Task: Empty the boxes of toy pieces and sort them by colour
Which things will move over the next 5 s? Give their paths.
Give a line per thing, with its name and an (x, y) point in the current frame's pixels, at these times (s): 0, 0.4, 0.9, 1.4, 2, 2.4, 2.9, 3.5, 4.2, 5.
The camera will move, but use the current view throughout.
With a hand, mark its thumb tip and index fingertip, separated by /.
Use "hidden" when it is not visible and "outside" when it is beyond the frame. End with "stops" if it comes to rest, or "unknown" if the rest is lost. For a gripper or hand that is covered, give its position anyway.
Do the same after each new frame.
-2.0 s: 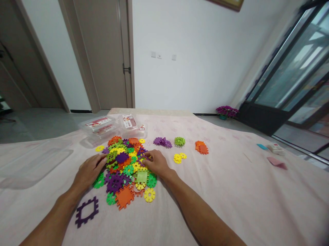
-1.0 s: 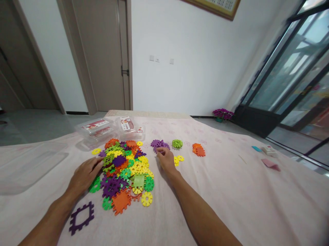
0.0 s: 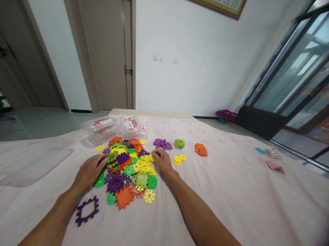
yellow gear piece: (152, 158) (170, 155) (174, 157) (177, 158) (177, 158) hidden hidden hidden hidden hidden
yellow gear piece: hidden hidden (151, 171) (152, 171) (153, 171) (167, 158) (175, 157) (175, 157) (175, 157) hidden
yellow gear piece: hidden hidden hidden hidden hidden hidden hidden (147, 168) (148, 167) (174, 159)
right hand: (154, 154)/(152, 155) (170, 150)/(169, 153) (174, 160)/(172, 155) (154, 173)/(154, 170) (154, 168)/(154, 167) (170, 156)/(167, 156) (159, 168)/(157, 168) (154, 178)/(155, 179) (152, 172)/(152, 167) (175, 154)/(174, 152)

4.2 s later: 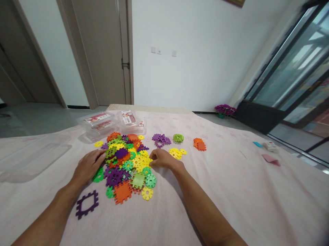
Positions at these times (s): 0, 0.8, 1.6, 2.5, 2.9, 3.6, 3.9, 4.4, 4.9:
yellow gear piece: (147, 162) (173, 153) stops
purple toothed piece: (115, 176) (115, 176) (115, 176) (118, 175) (139, 148) (159, 143) (161, 141) stops
light green square tile: (138, 180) (138, 180) (138, 180) (138, 180) (138, 180) (138, 180) (138, 180) (138, 179) (151, 148)
right hand: (152, 166)/(151, 161) (174, 149)/(173, 147) (136, 175)/(136, 168) (119, 180)/(124, 170) (140, 150)/(141, 152) (159, 144)/(158, 141) (145, 174)/(145, 169) (142, 186)/(140, 174) (155, 151)/(154, 149)

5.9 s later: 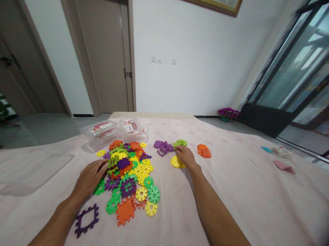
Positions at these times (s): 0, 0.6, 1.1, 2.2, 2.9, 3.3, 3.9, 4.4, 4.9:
small green gear piece: hidden hidden hidden (161, 151) (199, 166) stops
purple window tile: (128, 187) (128, 187) (128, 187) (128, 187) (128, 187) (128, 187) (128, 187) (128, 185) (162, 149)
right hand: (179, 151)/(175, 148) (173, 149)/(170, 146) (137, 169)/(136, 159) (164, 149)/(164, 149) (200, 159)/(197, 160) (157, 163)/(156, 162) (145, 172)/(144, 169) (132, 192)/(130, 187) (166, 148)/(164, 155)

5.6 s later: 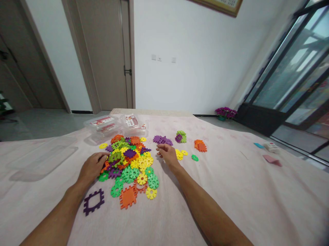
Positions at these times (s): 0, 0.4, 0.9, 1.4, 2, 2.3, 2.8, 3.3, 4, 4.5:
purple window tile: (179, 138) (179, 138) (179, 139) (176, 136) (168, 141) stops
solid orange square tile: (128, 197) (128, 197) (128, 197) (128, 197) (128, 197) (127, 195) (174, 139) (185, 142) (202, 147) (202, 147)
right hand: (159, 150)/(157, 147) (172, 142)/(170, 139) (178, 141)/(185, 136) (179, 138)/(179, 137) (132, 190)/(130, 184) (129, 201)/(128, 195) (175, 140)/(174, 135) unknown

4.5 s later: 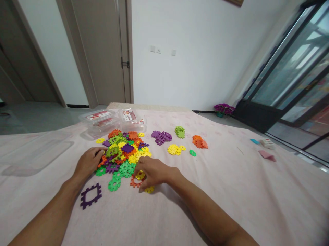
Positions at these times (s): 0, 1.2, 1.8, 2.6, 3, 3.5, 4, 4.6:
orange open frame piece: (136, 181) (178, 138) (196, 141) stops
bunch of green gear pieces: (150, 173) (150, 173) (150, 173) (149, 172) (150, 172) (149, 174) (158, 157) (191, 151)
right hand: (139, 190)/(135, 177) (182, 134)/(181, 137) (199, 139)/(202, 137) (150, 179)/(153, 166) (151, 169)/(153, 166) (153, 181)/(153, 171) (159, 161)/(161, 159) (190, 146)/(191, 141)

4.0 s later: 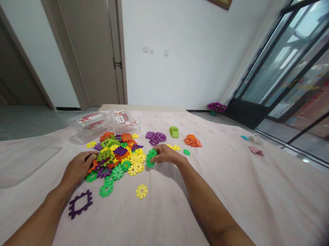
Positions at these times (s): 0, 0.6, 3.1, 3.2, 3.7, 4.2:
bunch of green gear pieces: (151, 158) (185, 150) stops
heap of mixed-colour toy pieces: (116, 156) (116, 156) (103, 162) (103, 163) (104, 163) (103, 167)
left hand: (95, 155)/(98, 154) (96, 153)/(101, 149) (97, 143)/(99, 142) (99, 146)/(102, 145) (115, 134)/(115, 134) (119, 136)/(117, 139)
right hand: (152, 162)/(154, 159) (183, 145)/(185, 140) (120, 143)/(120, 138) (118, 145)/(118, 141) (129, 138)/(129, 138) (122, 147)/(122, 150)

